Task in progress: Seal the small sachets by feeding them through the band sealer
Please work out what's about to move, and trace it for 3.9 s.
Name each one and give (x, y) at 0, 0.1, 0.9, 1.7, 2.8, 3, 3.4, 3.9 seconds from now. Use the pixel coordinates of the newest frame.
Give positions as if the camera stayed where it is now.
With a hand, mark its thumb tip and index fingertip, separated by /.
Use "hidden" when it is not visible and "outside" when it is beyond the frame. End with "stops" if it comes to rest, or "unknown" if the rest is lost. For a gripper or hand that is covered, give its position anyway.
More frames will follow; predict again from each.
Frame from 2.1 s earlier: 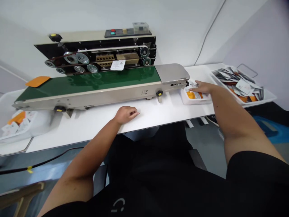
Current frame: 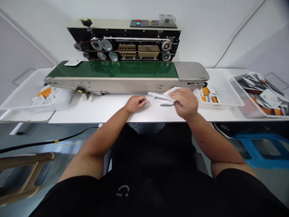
bunch of white and orange sachets: (165, 98) (153, 104) (154, 110) (145, 110) stops
white sachet: hidden hidden hidden (141, 97) (140, 57) stops
white sachet: hidden hidden hidden hidden (142, 99) (141, 105) (169, 64) (163, 57)
left hand: (147, 102)/(145, 103) (145, 99)/(144, 102) (147, 104)/(149, 102) (143, 99)/(143, 94) (137, 98)/(138, 97) (137, 102)/(136, 103) (142, 103)/(144, 96) (147, 109)/(149, 97)
right hand: (173, 98)/(171, 98) (161, 105)/(157, 107) (151, 111)/(151, 104) (149, 97)/(147, 93) (152, 93)/(152, 91) (141, 102)/(141, 101) (170, 67)/(170, 67) unknown

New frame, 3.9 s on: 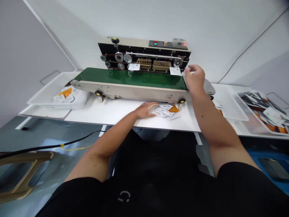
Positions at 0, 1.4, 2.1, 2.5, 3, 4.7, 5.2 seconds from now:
white sachet: hidden (152, 106) (158, 100) (189, 73) (173, 71) stops
white sachet: hidden hidden hidden (160, 111) (158, 107) (165, 70) (165, 70)
left hand: (156, 115)/(159, 105) (151, 100)/(148, 102) (153, 104)/(149, 104) (157, 118)/(160, 109) (155, 105)/(155, 106) (156, 112)/(158, 103) (155, 111)/(157, 102)

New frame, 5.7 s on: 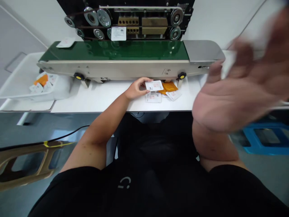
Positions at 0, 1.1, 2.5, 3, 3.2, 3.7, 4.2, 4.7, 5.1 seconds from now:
bunch of white and orange sachets: (167, 91) (167, 91) (167, 91) (167, 91) (167, 91) (167, 91) (167, 91) (163, 87) (157, 93)
white sachet: (154, 86) (207, 23) (126, 1) (126, 1) (126, 1) (126, 1) (126, 1) (126, 1) hidden
white sachet: (154, 97) (154, 95) (155, 89) (159, 84) (168, 81) (192, 46) (177, 27) (157, 26) (157, 26)
left hand: (150, 92)/(151, 81) (153, 102)/(158, 89) (151, 87)/(148, 88) (151, 84)/(152, 84) (156, 93)/(158, 87) (155, 90)/(156, 84) (154, 90)/(156, 88) (154, 90)/(156, 87) (159, 98)/(162, 88)

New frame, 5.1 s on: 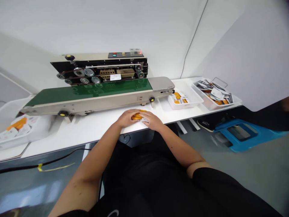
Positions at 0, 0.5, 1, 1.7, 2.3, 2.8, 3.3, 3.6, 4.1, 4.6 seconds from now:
white sachet: hidden (151, 115) (136, 122) (135, 96) (134, 79) (106, 85) stops
orange sachet: hidden (139, 112) (139, 114) (138, 114) (138, 114) (137, 113) (135, 109) (137, 111) (151, 76) (136, 76)
left hand: (140, 120)/(141, 111) (137, 116)/(138, 111) (136, 116)/(138, 112) (136, 116)/(138, 113) (136, 116)/(138, 114) (134, 113)/(136, 112) (132, 111)/(132, 110) (134, 114)/(134, 114) (137, 121)/(139, 111) (137, 116)/(138, 112)
right hand: (143, 121)/(138, 115) (160, 111)/(161, 105) (150, 112)/(151, 110) unknown

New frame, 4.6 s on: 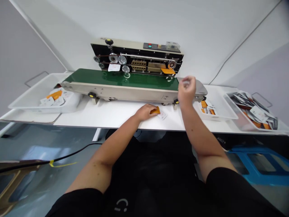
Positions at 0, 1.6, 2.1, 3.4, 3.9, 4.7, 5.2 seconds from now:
orange sachet: (155, 111) (124, 67) (124, 67) (124, 67) (124, 67) hidden hidden
white sachet: (163, 115) (163, 119) (160, 123) (178, 73) (164, 71) stops
left hand: (157, 114)/(158, 109) (158, 118)/(160, 116) (159, 119)/(160, 118) (154, 106)/(151, 107) (153, 108)/(151, 110) stops
right hand: (179, 83)/(181, 81) (180, 71)/(179, 72) (156, 129)/(155, 117) (178, 70)/(180, 74) unknown

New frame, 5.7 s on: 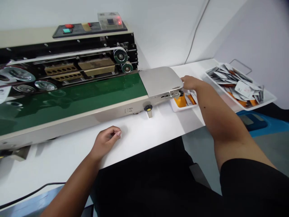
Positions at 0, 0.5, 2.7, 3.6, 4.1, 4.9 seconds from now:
bunch of white and orange sachets: (184, 99) (185, 101) (215, 45) (127, 138) (129, 133) (127, 138)
white sachet: hidden hidden hidden hidden (143, 121) (120, 132)
left hand: (121, 132)/(120, 136) (120, 131)/(119, 136) (123, 134)/(123, 136) (130, 142)/(127, 124) (122, 135)/(126, 128) (117, 135)/(119, 135)
right hand: (173, 91)/(175, 88) (179, 104)/(179, 100) (249, 31)/(249, 22) (126, 148)/(119, 135) (147, 123)/(141, 117) (121, 136)/(120, 122)

